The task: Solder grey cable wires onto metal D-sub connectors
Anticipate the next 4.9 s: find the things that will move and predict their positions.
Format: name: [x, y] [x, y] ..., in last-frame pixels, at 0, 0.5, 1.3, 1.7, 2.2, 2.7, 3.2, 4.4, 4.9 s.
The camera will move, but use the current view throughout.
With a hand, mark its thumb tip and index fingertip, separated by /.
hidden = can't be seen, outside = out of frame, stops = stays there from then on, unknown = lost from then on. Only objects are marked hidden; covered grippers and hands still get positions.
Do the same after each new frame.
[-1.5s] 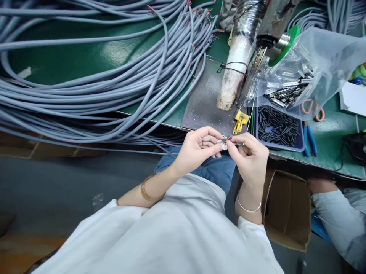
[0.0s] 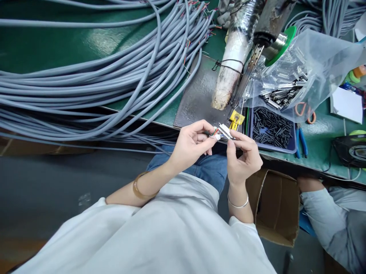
grey cable with coloured wire ends: [213, 135] [214, 127] [213, 125] [213, 127] [212, 127] [216, 139] [217, 150] [217, 151] [212, 145]
metal D-sub connector: [225, 132] [227, 124] [226, 122] [227, 120] [226, 123] [232, 134] [230, 141] [227, 143] [226, 143]
thin silver solder wire: [241, 113] [243, 109] [240, 105] [241, 106] [242, 106] [245, 119] [246, 124] [244, 123] [250, 130]
left hand: [222, 138]/[214, 136] [223, 129]/[214, 130] [223, 127]/[215, 128] [223, 127]/[219, 128] [222, 128]/[217, 129] [220, 144]/[222, 132] [223, 157]/[227, 145] [223, 156]/[227, 147] [218, 149]/[210, 146]
right hand: [229, 141]/[230, 143] [230, 135]/[231, 136] [228, 133]/[229, 136] [229, 130]/[229, 133] [225, 133]/[227, 135] [258, 145]/[250, 148] [224, 152]/[224, 153] [227, 149]/[227, 154] [259, 157]/[266, 152]

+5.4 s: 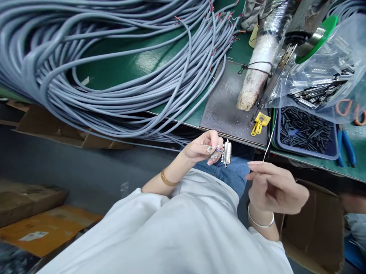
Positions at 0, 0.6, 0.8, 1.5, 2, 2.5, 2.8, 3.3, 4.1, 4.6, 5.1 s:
grey cable with coloured wire ends: [215, 151] [238, 138] [239, 133] [240, 124] [238, 126] stops
metal D-sub connector: [227, 153] [246, 134] [248, 128] [253, 120] [252, 120] [253, 118] [252, 120] stops
thin silver solder wire: [270, 137] [269, 113] [269, 111] [271, 106] [269, 105] [269, 104] [269, 104] [276, 109] [270, 102] stops
left hand: [214, 152]/[208, 147] [245, 142]/[236, 141] [246, 136]/[237, 137] [247, 127]/[242, 126] [247, 128]/[242, 127] stops
right hand: [244, 174]/[250, 178] [251, 146]/[252, 146] [252, 144]/[253, 145] [254, 132]/[256, 135] [255, 132]/[255, 135] [255, 129]/[256, 130] [262, 130]/[264, 129] [264, 138]/[267, 135] [256, 134]/[258, 135] [255, 133]/[257, 135] [254, 134]/[255, 137]

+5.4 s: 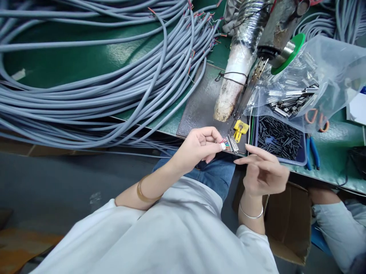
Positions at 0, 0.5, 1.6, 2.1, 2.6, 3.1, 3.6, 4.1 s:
grey cable with coloured wire ends: [218, 145] [214, 166] [217, 146] [220, 136] [218, 135] [217, 135] [219, 144] [220, 213]
metal D-sub connector: [233, 144] [230, 164] [225, 143] [230, 131] [230, 129] [228, 130] [229, 139] [232, 215]
thin silver solder wire: [249, 128] [244, 132] [246, 125] [250, 116] [246, 114] [247, 114] [283, 143] [278, 118]
left hand: [229, 147]/[219, 147] [221, 169]/[217, 166] [227, 147]/[216, 146] [227, 137]/[219, 138] [227, 135]/[221, 136] [225, 135]/[219, 137] [225, 147]/[219, 147] [218, 219]/[225, 218]
right hand: [243, 160]/[246, 163] [234, 156]/[239, 162] [236, 154]/[239, 154] [233, 145]/[233, 149] [232, 142]/[233, 145] [230, 142]/[230, 144] [272, 203]/[265, 207] [276, 141]/[278, 142]

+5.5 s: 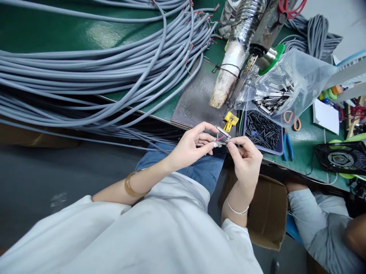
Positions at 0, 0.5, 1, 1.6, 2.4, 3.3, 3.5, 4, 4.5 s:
grey cable with coloured wire ends: [214, 142] [211, 139] [209, 145] [209, 142] [212, 123] [213, 117] stops
metal D-sub connector: [224, 134] [219, 130] [223, 137] [218, 133] [220, 119] [224, 113] [221, 115] [221, 116] [222, 114]
thin silver solder wire: [245, 118] [243, 120] [242, 121] [239, 120] [240, 109] [237, 100] stops
small black sleeve tube: [226, 143] [220, 144] [222, 146] [218, 143] hidden hidden hidden hidden hidden
left hand: [220, 146]/[217, 134] [216, 143]/[216, 133] [215, 149]/[218, 142] [216, 144]/[214, 142] [219, 126]/[211, 126] [221, 120]/[213, 120] [219, 125]/[212, 123] [219, 126]/[212, 124] [221, 123]/[213, 121]
right hand: [229, 143]/[226, 146] [222, 146]/[221, 148] [231, 146]/[232, 145] [221, 147]/[221, 150] [226, 132]/[230, 136] [224, 125]/[225, 125] [232, 128]/[233, 127] [228, 131]/[230, 130] [225, 127]/[226, 127]

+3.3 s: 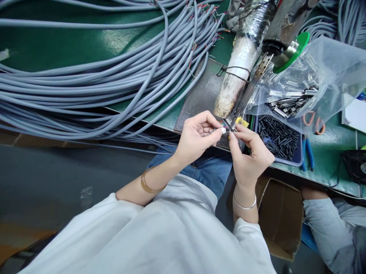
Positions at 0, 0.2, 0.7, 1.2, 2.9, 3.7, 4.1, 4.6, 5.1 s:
grey cable with coloured wire ends: [217, 130] [217, 134] [217, 134] [217, 132] [216, 150] [218, 133] [216, 134] [213, 164] [189, 163]
metal D-sub connector: [230, 125] [227, 127] [227, 128] [228, 127] [227, 143] [228, 128] [227, 131] [223, 164] [225, 159]
thin silver solder wire: [246, 108] [245, 112] [245, 111] [245, 109] hidden [248, 113] [248, 112] [244, 128] [276, 147]
left hand: [228, 131]/[218, 131] [225, 135]/[217, 134] [225, 136]/[217, 135] [227, 134]/[218, 132] [220, 157]/[215, 154] [222, 134]/[225, 133] [221, 135]/[224, 135] [217, 171]/[219, 174] [174, 94]/[168, 92]
right hand: [231, 136]/[232, 136] [240, 140]/[241, 139] [235, 142]/[238, 141] [232, 138]/[233, 138] unknown

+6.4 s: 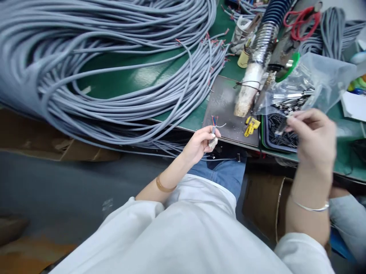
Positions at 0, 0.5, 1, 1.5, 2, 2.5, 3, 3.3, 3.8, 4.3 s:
thin silver solder wire: [269, 110] [272, 118] [279, 132] [272, 123] [260, 132] [270, 121] [269, 123] [269, 123] [257, 120] [263, 123]
grey cable with coloured wire ends: [213, 132] [235, 140] [229, 141] [236, 139] [234, 144] [237, 141] [244, 148] [243, 149] [240, 143] [238, 145]
metal D-sub connector: [283, 126] [253, 137] [247, 142] [264, 147] [251, 147] [269, 141] [245, 139] [245, 140] [247, 139] [245, 141]
left hand: [217, 136]/[219, 137] [250, 144]/[247, 142] [245, 148]/[243, 154] [245, 144]/[241, 141] [249, 147]/[249, 145] [243, 143]/[237, 144] [249, 152]/[245, 151] [247, 152]/[245, 152] [249, 146]/[239, 147] [249, 150]/[238, 149]
right hand: [284, 118]/[291, 120] [261, 134]/[263, 137] [281, 158]/[284, 162] [272, 148]/[276, 153] [259, 148]/[262, 152] [270, 146]/[270, 150] [248, 148]/[246, 147] [247, 149]/[246, 148] [250, 148]/[248, 147] [245, 152]/[243, 147]

